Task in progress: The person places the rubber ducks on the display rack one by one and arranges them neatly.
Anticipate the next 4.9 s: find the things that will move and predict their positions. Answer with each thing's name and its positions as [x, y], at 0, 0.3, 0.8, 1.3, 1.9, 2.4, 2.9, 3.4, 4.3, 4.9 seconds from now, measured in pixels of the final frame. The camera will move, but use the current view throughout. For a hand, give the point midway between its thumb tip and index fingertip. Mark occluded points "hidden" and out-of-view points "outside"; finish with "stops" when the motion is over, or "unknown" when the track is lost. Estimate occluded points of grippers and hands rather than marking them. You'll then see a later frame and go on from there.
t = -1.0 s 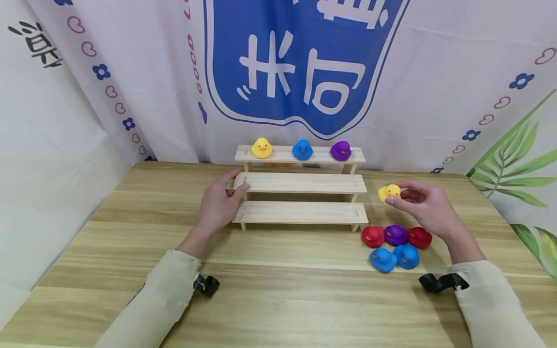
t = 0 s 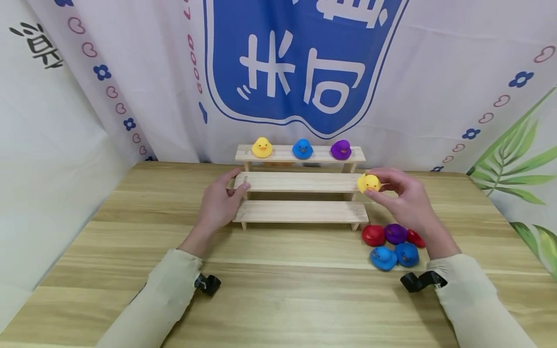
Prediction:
yellow rubber duck: [369, 184] [357, 182] [327, 184] [307, 183] [288, 182] [271, 181] [264, 179] stops
right hand: [357, 181] [347, 179] [317, 183] [296, 180] [277, 182] [260, 180] [253, 177] [254, 177] [292, 184] [326, 179]

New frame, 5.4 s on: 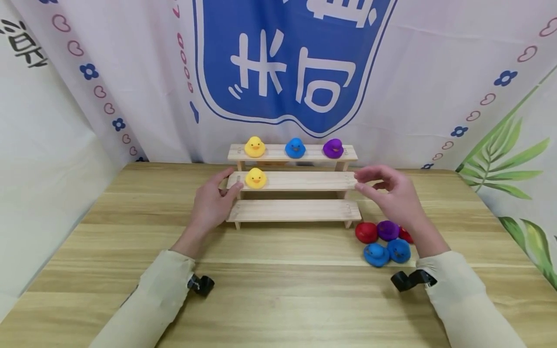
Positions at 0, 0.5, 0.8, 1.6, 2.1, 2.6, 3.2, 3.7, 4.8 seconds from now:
red rubber duck: [406, 235] [406, 235] [406, 235] [406, 235] [411, 231] [409, 226] [402, 201] [380, 186] [328, 182]
right hand: [348, 178] [368, 191] [377, 201] [401, 217] [399, 227] [395, 223] [388, 200] [370, 184] [318, 182]

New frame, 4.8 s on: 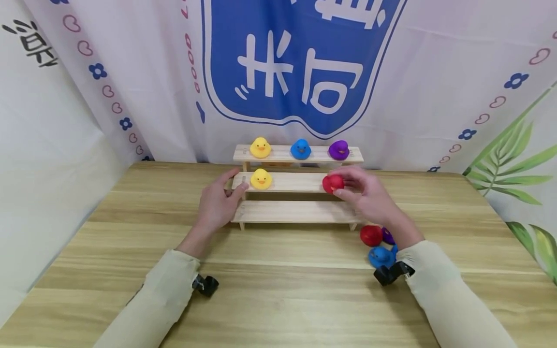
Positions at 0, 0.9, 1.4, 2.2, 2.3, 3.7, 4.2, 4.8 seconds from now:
red rubber duck: [333, 184] [308, 182] [302, 180] stops
right hand: [324, 183] [300, 179] [296, 178] [301, 177] [308, 175] [377, 199] [383, 216] [380, 227]

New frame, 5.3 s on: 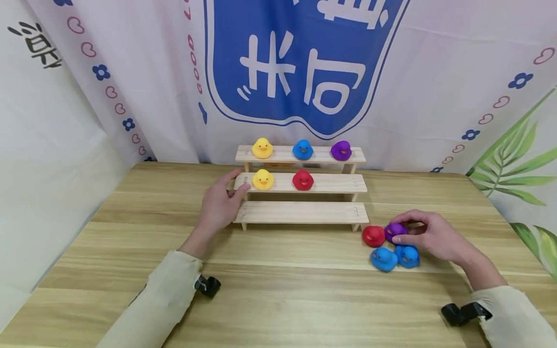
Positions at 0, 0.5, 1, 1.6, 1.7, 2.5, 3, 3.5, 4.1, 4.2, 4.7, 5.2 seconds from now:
purple rubber duck: [396, 232] [399, 222] [396, 211] [382, 196] [380, 194] [355, 185] [345, 182] [342, 181] stops
right hand: [383, 230] [388, 220] [383, 208] [370, 194] [369, 192] [346, 183] [338, 182] [336, 178] [337, 176] [338, 175] [352, 182] [366, 199]

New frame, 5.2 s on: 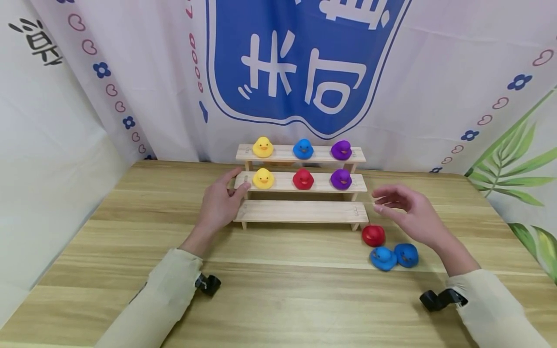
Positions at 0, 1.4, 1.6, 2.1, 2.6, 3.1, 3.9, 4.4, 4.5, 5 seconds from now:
red rubber duck: [373, 235] [374, 235] [373, 235] [377, 227] [380, 221] [374, 212] [346, 210] [326, 211] [322, 211] [303, 213]
right hand: [366, 199] [363, 233] [361, 234] [364, 226] [366, 219] [361, 211] [336, 209] [316, 210] [312, 211] [294, 212]

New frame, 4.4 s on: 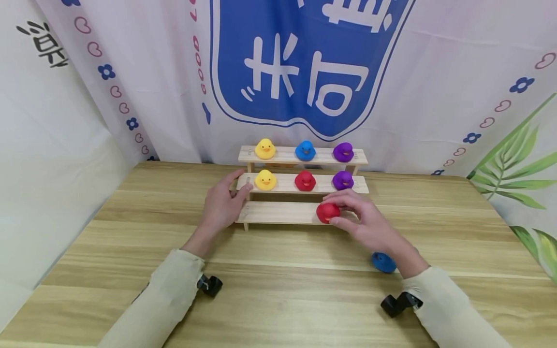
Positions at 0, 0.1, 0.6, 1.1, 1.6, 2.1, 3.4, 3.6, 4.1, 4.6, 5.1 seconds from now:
red rubber duck: [328, 213] [324, 213] [305, 214] [295, 216] [287, 218] [275, 217] [265, 212] stops
right hand: [318, 211] [314, 212] [296, 213] [284, 214] [276, 216] [265, 216] [256, 209] [257, 210] [272, 213] [292, 215] [312, 220]

